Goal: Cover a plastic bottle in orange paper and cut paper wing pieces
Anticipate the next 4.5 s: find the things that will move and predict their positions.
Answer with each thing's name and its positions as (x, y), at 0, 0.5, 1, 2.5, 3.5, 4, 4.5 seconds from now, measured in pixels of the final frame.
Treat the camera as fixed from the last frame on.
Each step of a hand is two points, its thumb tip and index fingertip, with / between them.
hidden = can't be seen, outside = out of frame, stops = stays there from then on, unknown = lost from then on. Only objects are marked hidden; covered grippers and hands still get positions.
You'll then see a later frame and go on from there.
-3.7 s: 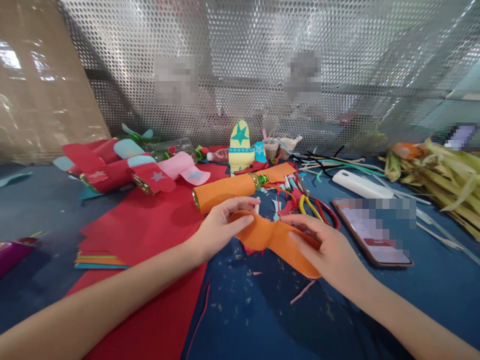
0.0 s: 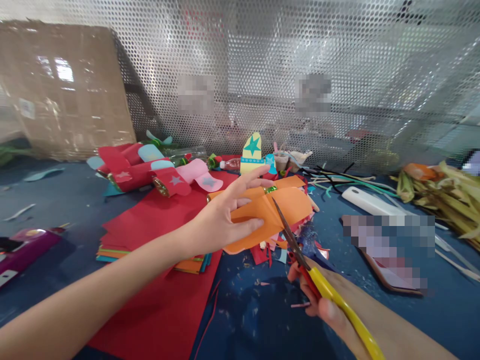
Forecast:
orange paper wing cutout: (266, 215) (272, 210) (272, 210) (258, 227) (248, 256) stops
scissors with yellow and red handles: (312, 270) (312, 270) (315, 272) (307, 280) hidden hidden hidden
left hand: (262, 220)/(275, 169) (261, 221)/(273, 170) (262, 221)/(276, 174) (257, 236)/(278, 201) (258, 252)/(279, 217) stops

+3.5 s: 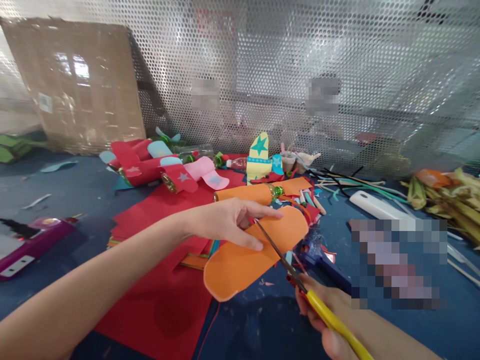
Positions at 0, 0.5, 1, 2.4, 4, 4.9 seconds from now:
orange paper wing cutout: (255, 254) (255, 256) (255, 256) (236, 265) (302, 276) (301, 225)
scissors with yellow and red handles: hidden hidden hidden (351, 272) (338, 237) (338, 237)
left hand: (266, 251)/(287, 217) (266, 254)/(288, 219) (264, 250)/(286, 217) (260, 257)/(278, 208) (292, 250)/(291, 238) (291, 303)/(297, 303)

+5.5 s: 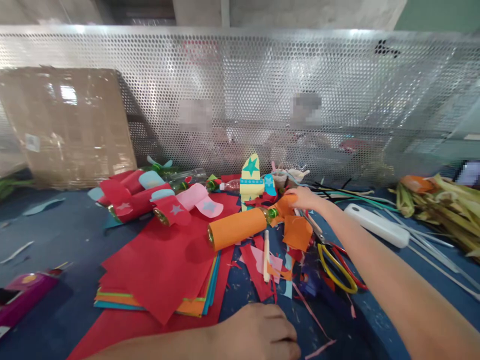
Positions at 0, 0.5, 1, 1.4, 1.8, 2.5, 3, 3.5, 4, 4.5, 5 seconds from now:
red paper sheet: (163, 267) (163, 267) (163, 267) (163, 267) (171, 257) (247, 322) (268, 311) (266, 295) (267, 287) stops
left hand: outside/(301, 357) outside/(315, 355) unknown
right hand: (285, 201)/(284, 197) (288, 205)/(287, 201) (294, 206)/(293, 195) (277, 277)/(270, 262) (273, 305)/(265, 294) (274, 335)/(227, 331) (324, 315)/(278, 305) outside (320, 347)/(326, 324) (317, 342)/(331, 359) (317, 339)/(329, 355)

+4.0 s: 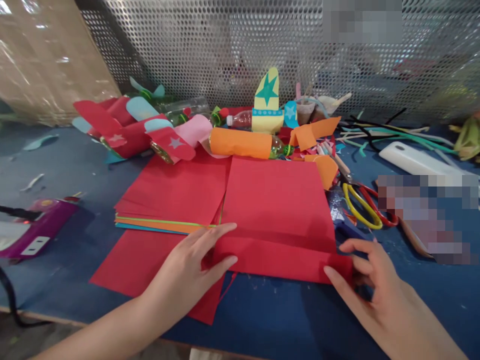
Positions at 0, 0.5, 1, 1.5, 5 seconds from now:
red paper sheet: (279, 218) (278, 214) (275, 216) (283, 226) (285, 232)
left hand: (230, 252)/(233, 228) (232, 256)/(234, 239) (231, 253)/(227, 229) (233, 265)/(235, 244) (226, 264)/(234, 255)
right hand: (330, 266)/(338, 250) (328, 263)/(336, 274) (327, 261)/(335, 271) unknown

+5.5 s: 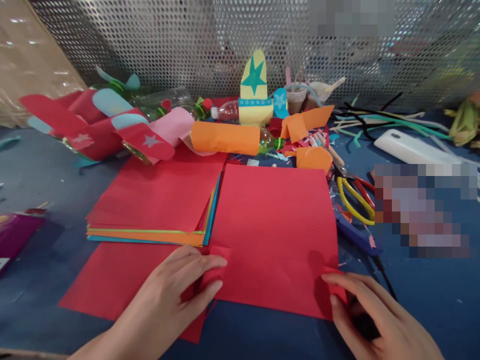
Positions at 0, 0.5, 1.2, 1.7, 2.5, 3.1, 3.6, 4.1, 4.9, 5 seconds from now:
red paper sheet: (275, 238) (275, 239) (276, 237) (274, 236) (275, 234) (277, 237) (273, 239) (274, 241) (287, 204) (310, 102)
left hand: (217, 274)/(223, 267) (209, 277)/(224, 264) (226, 337)/(254, 314) (248, 351)/(264, 310) outside/(266, 312) (211, 349)/(225, 309) (188, 318)/(205, 304) (234, 300)/(251, 252) (275, 248)/(277, 202) (265, 196)/(249, 151)
right hand: (337, 296)/(324, 279) (343, 297)/(334, 282) (341, 294)/(335, 284) (344, 305)/(337, 287) (301, 332)/(280, 312) (365, 346)/(339, 325) (369, 341)/(344, 322) (341, 327)/(334, 297) (396, 232)/(391, 220) (418, 181)/(420, 170)

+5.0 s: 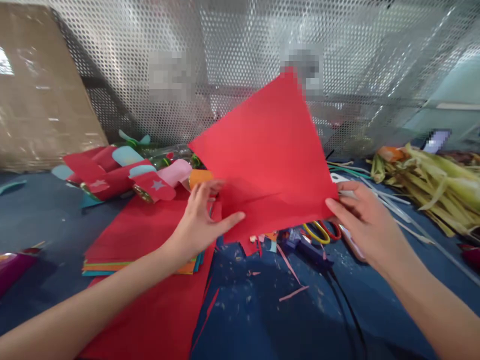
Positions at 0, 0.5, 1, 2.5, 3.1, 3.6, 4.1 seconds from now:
red paper sheet: (264, 163) (252, 183) (255, 187) (258, 172) (259, 188) (264, 206) (270, 197)
left hand: (243, 219)/(232, 190) (244, 218)/(246, 216) (255, 238)/(256, 230) (219, 204)/(222, 182) (239, 215)/(213, 179) (256, 243)/(223, 195) (252, 230)/(232, 198)
right hand: (323, 204)/(328, 198) (300, 196)/(294, 197) (278, 217)/(280, 230) (290, 207)/(291, 198) (301, 199)/(307, 187) (272, 235)/(274, 237) (314, 192)/(311, 205)

